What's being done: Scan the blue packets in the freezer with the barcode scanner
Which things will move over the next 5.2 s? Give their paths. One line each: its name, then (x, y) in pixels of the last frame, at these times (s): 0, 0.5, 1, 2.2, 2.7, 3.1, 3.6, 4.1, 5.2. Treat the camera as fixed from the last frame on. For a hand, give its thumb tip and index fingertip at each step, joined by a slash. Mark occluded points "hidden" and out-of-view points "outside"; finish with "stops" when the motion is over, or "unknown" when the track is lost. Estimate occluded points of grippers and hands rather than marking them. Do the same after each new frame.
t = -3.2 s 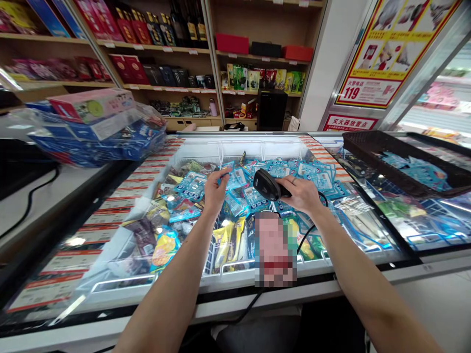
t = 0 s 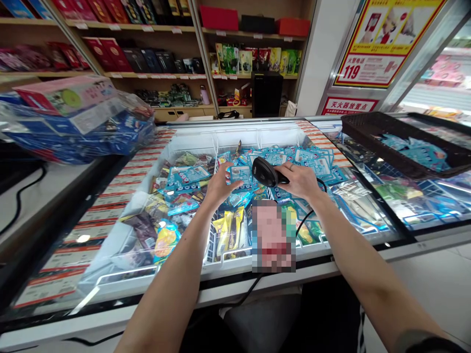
black barcode scanner: (269, 174) (266, 175) (262, 177) (261, 179) (262, 179) (266, 174) (270, 171) (271, 171) (269, 174)
blue packet: (241, 175) (230, 169) (232, 170) (232, 171) (228, 170) (199, 176) (177, 181) hidden hidden
blue packet: hidden hidden hidden hidden hidden hidden hidden (245, 183) (237, 166)
left hand: (242, 183)/(234, 166) (228, 167)/(227, 162) (226, 170)/(227, 162) (227, 170)/(228, 162) (221, 170)/(222, 158) (226, 178)/(225, 168) (204, 178)/(208, 172) (251, 185)/(254, 178) (231, 173)/(227, 170)

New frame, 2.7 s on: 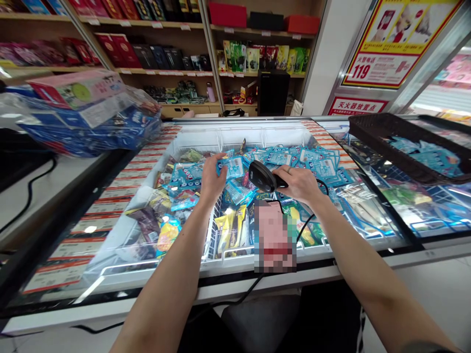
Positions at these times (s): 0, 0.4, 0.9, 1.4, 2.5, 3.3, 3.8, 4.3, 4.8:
black barcode scanner: (266, 177) (270, 173) (274, 170) stops
blue packet: (232, 168) (203, 173) (181, 177) hidden hidden hidden hidden hidden hidden
blue packet: hidden hidden hidden (249, 182) (241, 164) (241, 165) (241, 166) (217, 163) (203, 170)
left hand: (225, 167)/(226, 156) (230, 175)/(229, 165) (208, 174)/(212, 169) (254, 184)/(257, 176) (235, 171)/(231, 167) (233, 171)/(231, 171) (234, 171)/(232, 171) (210, 169)/(201, 159) (217, 174)/(224, 168)
right hand: (275, 185)/(273, 173) (280, 182)/(278, 170) (284, 178)/(283, 168) (285, 178)/(283, 168) (283, 180)/(281, 170) (281, 182)/(280, 171) (281, 182)/(280, 171) (281, 183)/(279, 171) (284, 180)/(282, 169)

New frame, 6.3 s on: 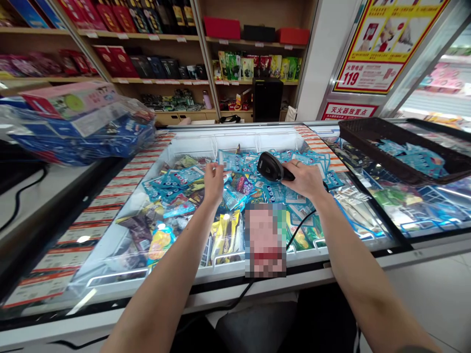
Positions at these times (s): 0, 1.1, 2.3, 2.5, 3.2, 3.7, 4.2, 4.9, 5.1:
black barcode scanner: (273, 168) (265, 178) (259, 183) (260, 181) (269, 173) (272, 170) (270, 172) (266, 175) (262, 179)
blue packet: (233, 163) (217, 170) (227, 173) (222, 171) (187, 176) hidden hidden hidden hidden
blue packet: hidden hidden hidden hidden hidden hidden (241, 173) (227, 170) (229, 169)
left hand: (223, 165)/(220, 168) (215, 170)/(204, 156) (224, 173)/(224, 162) (218, 172)/(219, 162) (212, 180)/(218, 176) (210, 176)/(214, 171) (245, 170)/(240, 172) (218, 167)/(216, 163) (220, 167)/(218, 163)
right hand: (283, 178)/(282, 166) (274, 185)/(272, 174) (271, 189)/(267, 179) (271, 189)/(268, 178) (279, 182)/(278, 171) (281, 179)/(280, 168) (281, 180)/(279, 169) (276, 182)/(274, 172) (273, 185)/(271, 175)

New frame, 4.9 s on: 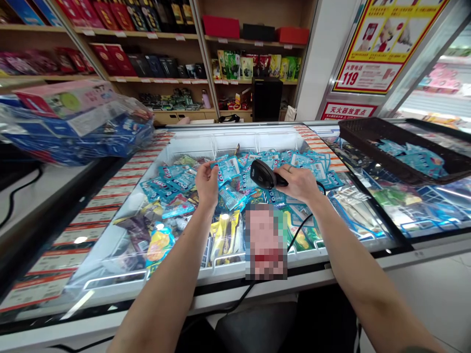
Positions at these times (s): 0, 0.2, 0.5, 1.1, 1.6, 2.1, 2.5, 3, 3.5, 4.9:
blue packet: (227, 170) (229, 169) (230, 170) (230, 170) (206, 173) (198, 181) (183, 182) hidden hidden hidden
blue packet: hidden hidden hidden hidden hidden hidden hidden (239, 178) (234, 177) (227, 171)
left hand: (218, 168)/(216, 163) (220, 167)/(218, 163) (220, 167)/(220, 163) (220, 167)/(220, 164) (196, 168)/(193, 161) (218, 180)/(220, 179) (203, 177)/(206, 176) (235, 185)/(232, 178) (232, 184)/(227, 169) (224, 178)/(219, 164)

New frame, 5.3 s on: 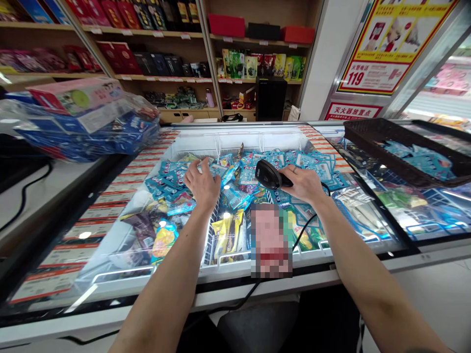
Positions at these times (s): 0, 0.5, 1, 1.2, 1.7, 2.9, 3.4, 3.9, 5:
blue packet: (213, 172) (205, 172) (202, 168) (201, 167) (201, 167) hidden hidden hidden hidden
blue packet: hidden hidden hidden hidden (243, 175) (231, 169) (233, 169) (234, 169) (213, 174)
left hand: (220, 175)/(211, 161) (224, 176)/(222, 174) (228, 176)/(226, 164) (240, 185)/(246, 176) (240, 181)/(237, 172) (227, 173)/(218, 162) (227, 173)/(222, 165) (228, 174)/(223, 166) (232, 179)/(236, 175)

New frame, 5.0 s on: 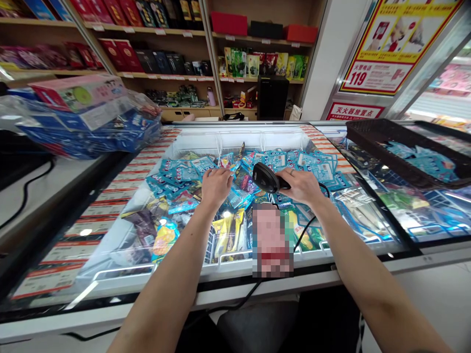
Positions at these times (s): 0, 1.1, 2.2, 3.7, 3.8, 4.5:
black barcode scanner: (269, 179) (281, 168) (277, 172) (269, 179) stops
blue packet: hidden (249, 175) (235, 172) (237, 168) (237, 168) (222, 170)
left hand: (234, 178)/(237, 174) (248, 184)/(256, 174) (238, 177)/(226, 161) (235, 173)/(229, 167) (234, 173)/(229, 167) (223, 172)/(211, 159)
right hand: (279, 186)/(277, 176) (290, 177)/(290, 167) (286, 181)/(286, 170) (279, 186)/(279, 176) stops

